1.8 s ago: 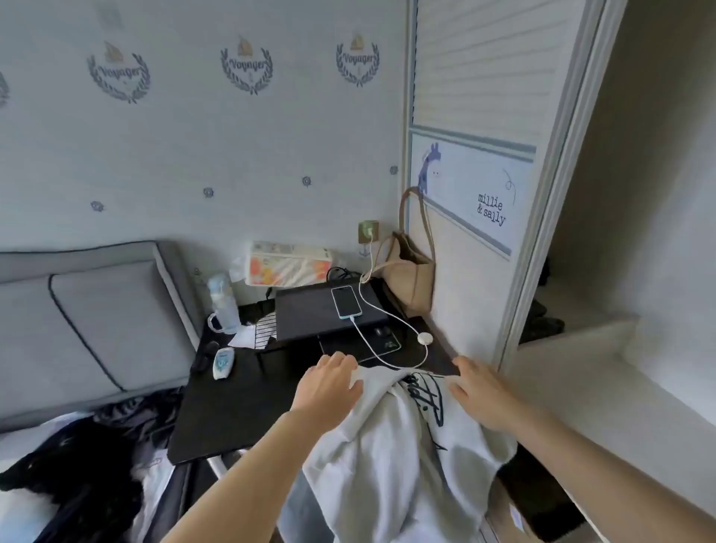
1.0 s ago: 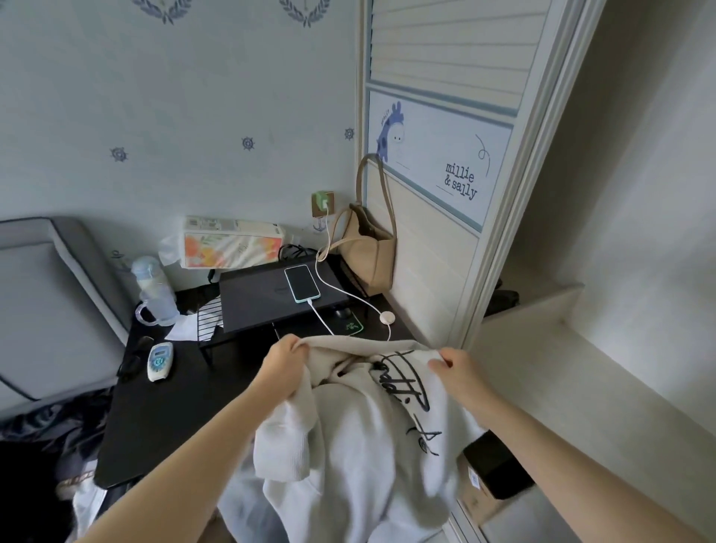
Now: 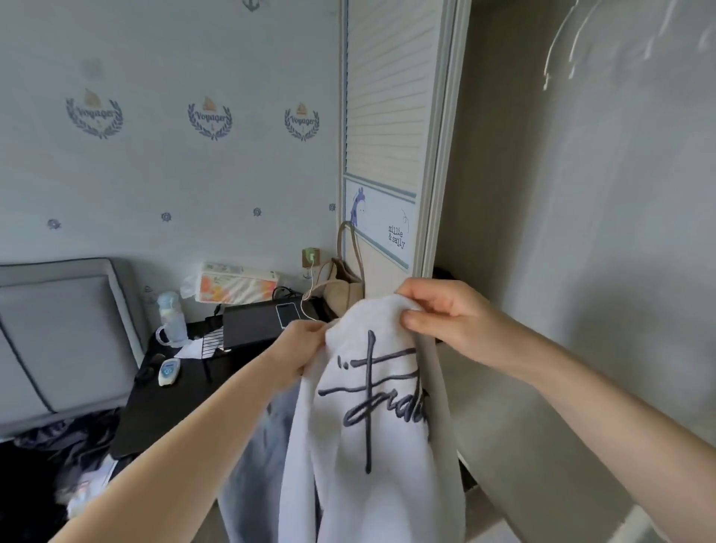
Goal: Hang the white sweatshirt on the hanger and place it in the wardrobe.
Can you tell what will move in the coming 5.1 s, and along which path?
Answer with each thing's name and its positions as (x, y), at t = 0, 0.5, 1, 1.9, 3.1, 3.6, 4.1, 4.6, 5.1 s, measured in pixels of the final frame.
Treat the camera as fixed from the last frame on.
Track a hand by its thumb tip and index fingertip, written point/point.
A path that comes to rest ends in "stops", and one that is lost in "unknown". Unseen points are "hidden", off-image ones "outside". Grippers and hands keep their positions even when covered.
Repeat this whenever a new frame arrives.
white sweatshirt: (375, 431) (340, 420) (280, 398) (316, 446) (379, 382) (473, 398) (456, 324) (477, 317) (520, 276)
left hand: (332, 334)/(345, 340) (341, 252)/(352, 264) (237, 257)/(246, 265) (321, 329)/(329, 344) unknown
right hand: (398, 318)/(396, 326) (407, 369)/(405, 326) (362, 342)/(363, 352) (365, 436)/(378, 437) (417, 302)/(395, 309) (489, 344)/(474, 347) (485, 320)/(490, 321) (566, 264)/(561, 265) (602, 222)/(590, 226)

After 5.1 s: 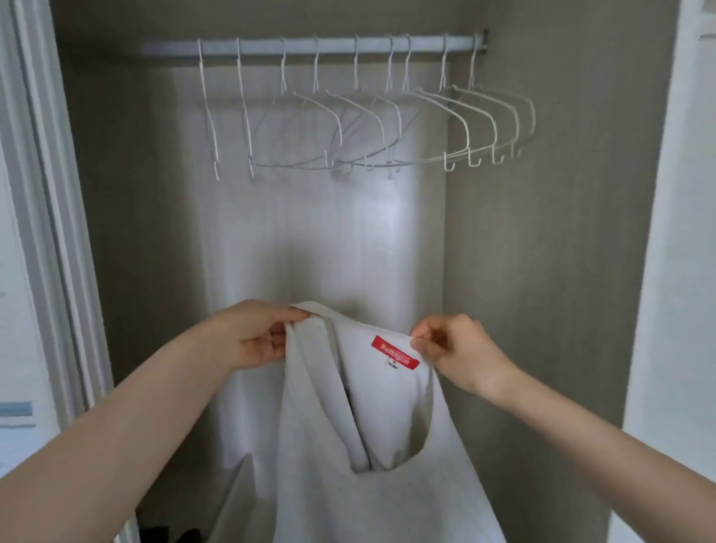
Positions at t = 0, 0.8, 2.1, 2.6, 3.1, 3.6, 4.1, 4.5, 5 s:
white sweatshirt: (375, 459) (363, 313) (349, 353) (352, 476) outside outside outside outside outside
white wire hanger: (503, 118) (493, 115) (529, 122) (484, 283) (505, 409) (441, 493) (449, 438) (425, 374) (315, 388)
left hand: (311, 322)/(314, 321) (358, 225)/(359, 238) (353, 253)/(349, 268) (331, 325)/(316, 337) (279, 407)/(265, 413) (362, 396)/(359, 414) (401, 369)/(354, 386) (385, 335)/(333, 372) (254, 353)/(199, 404)
right hand: (414, 340)/(413, 350) (511, 81)/(515, 67) (532, 122)/(528, 128) (527, 273)/(512, 288) (664, 407)/(617, 423) (564, 507)/outside (636, 465)/(635, 517) outside/(444, 505) outside

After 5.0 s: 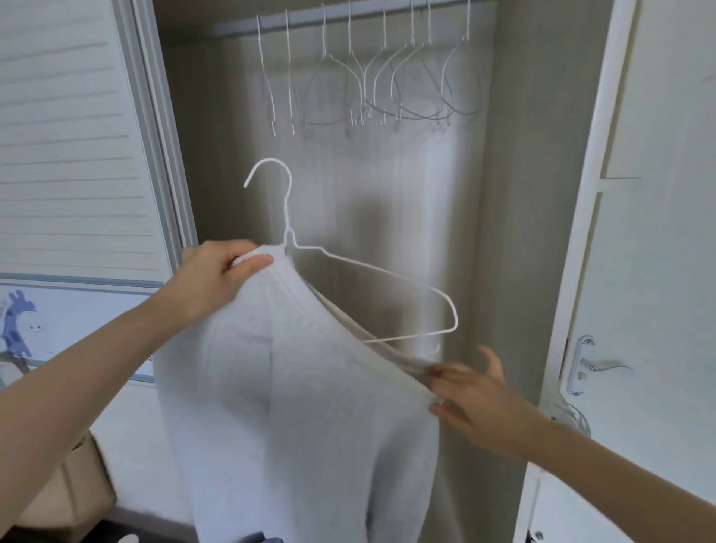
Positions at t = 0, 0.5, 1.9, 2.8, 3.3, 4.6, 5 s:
white sweatshirt: (296, 409) (323, 403) (349, 352) (480, 316) (452, 268) (465, 198) (460, 213)
white wire hanger: (313, 286) (345, 280) (353, 205) (482, 119) (492, 47) (476, 46) (468, 52)
left hand: (269, 253)/(237, 274) (315, 271)/(288, 293) (256, 224)/(241, 249) (426, 218)/(434, 183) (535, 278)/(480, 185) (463, 200)/(463, 203) (460, 210)/(459, 208)
right hand: (433, 411)/(434, 403) (425, 289)/(414, 298) (457, 242)/(438, 273) (567, 125)/(548, 155) (498, 48)/(501, 75) (496, 37)/(501, 43) (497, 63)/(525, 40)

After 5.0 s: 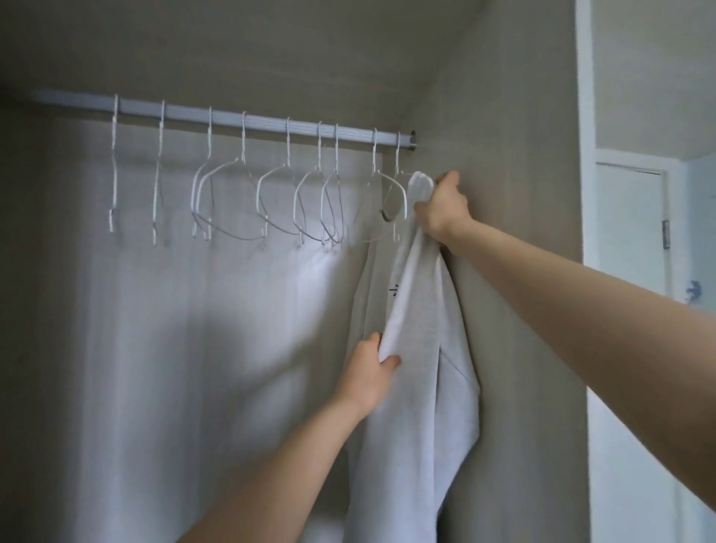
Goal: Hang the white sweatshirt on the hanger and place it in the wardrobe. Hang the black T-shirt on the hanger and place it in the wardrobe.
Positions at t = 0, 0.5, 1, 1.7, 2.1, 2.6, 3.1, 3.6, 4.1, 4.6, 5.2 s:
white sweatshirt: (414, 369) (446, 422) stops
white wire hanger: (399, 185) (411, 163) hidden hidden hidden hidden hidden hidden hidden hidden hidden
left hand: (396, 356)/(392, 352) (380, 489)/(390, 471) outside unknown
right hand: (424, 200)/(444, 185) (424, 344)/(430, 314) outside unknown

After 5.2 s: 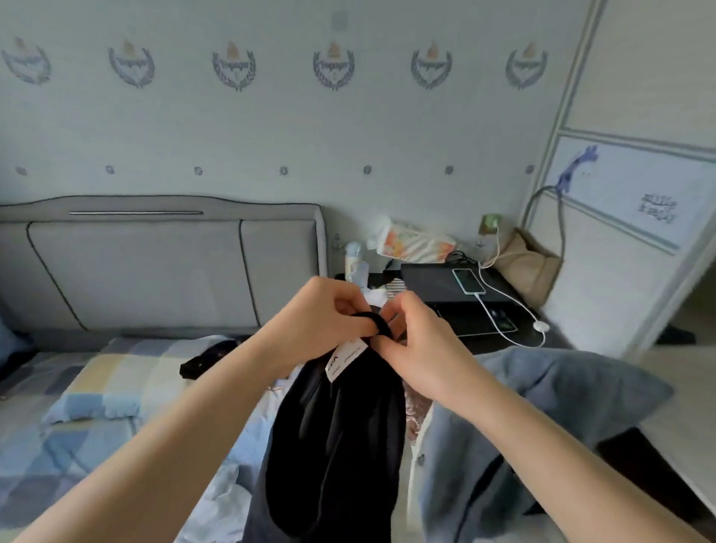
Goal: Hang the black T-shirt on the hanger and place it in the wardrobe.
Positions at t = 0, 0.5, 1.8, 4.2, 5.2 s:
black T-shirt: (333, 448) (664, 521) outside outside outside
left hand: (380, 325)/(373, 327) (579, 445)/(579, 440) outside outside outside
right hand: (368, 335)/(377, 319) outside outside unknown

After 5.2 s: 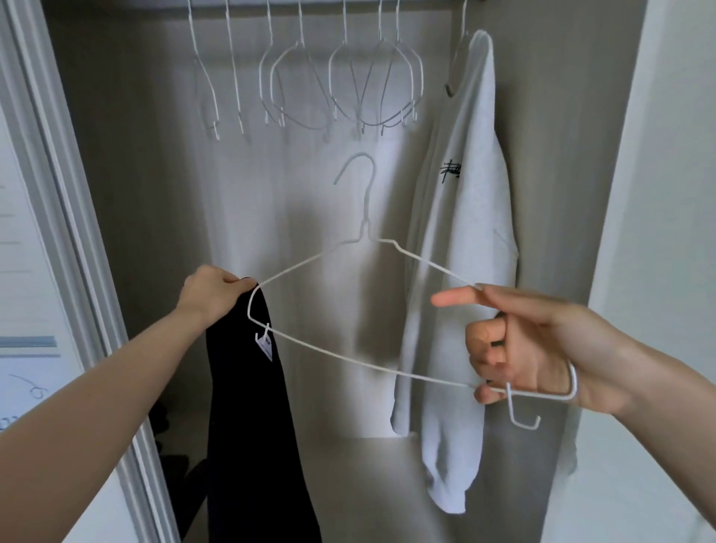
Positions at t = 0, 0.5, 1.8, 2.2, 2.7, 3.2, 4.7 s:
black T-shirt: (255, 425) (275, 418) (291, 426) (313, 441) (366, 415) (360, 408) (408, 295)
white wire hanger: (380, 302) (341, 317) (323, 267) (325, 290) (357, 249) (334, 237) (468, 72)
left hand: (253, 278)/(236, 305) (298, 245)/(303, 267) (246, 231)/(253, 245) (268, 276)/(269, 280) (232, 279)/(212, 303) (219, 268)/(214, 288) (385, 280)/(391, 289)
right hand: (476, 295)/(430, 304) (397, 326)/(371, 338) (417, 394)/(418, 384) (420, 308)/(412, 309) (441, 275)/(441, 270) (460, 266)/(459, 291) (486, 108)/(465, 117)

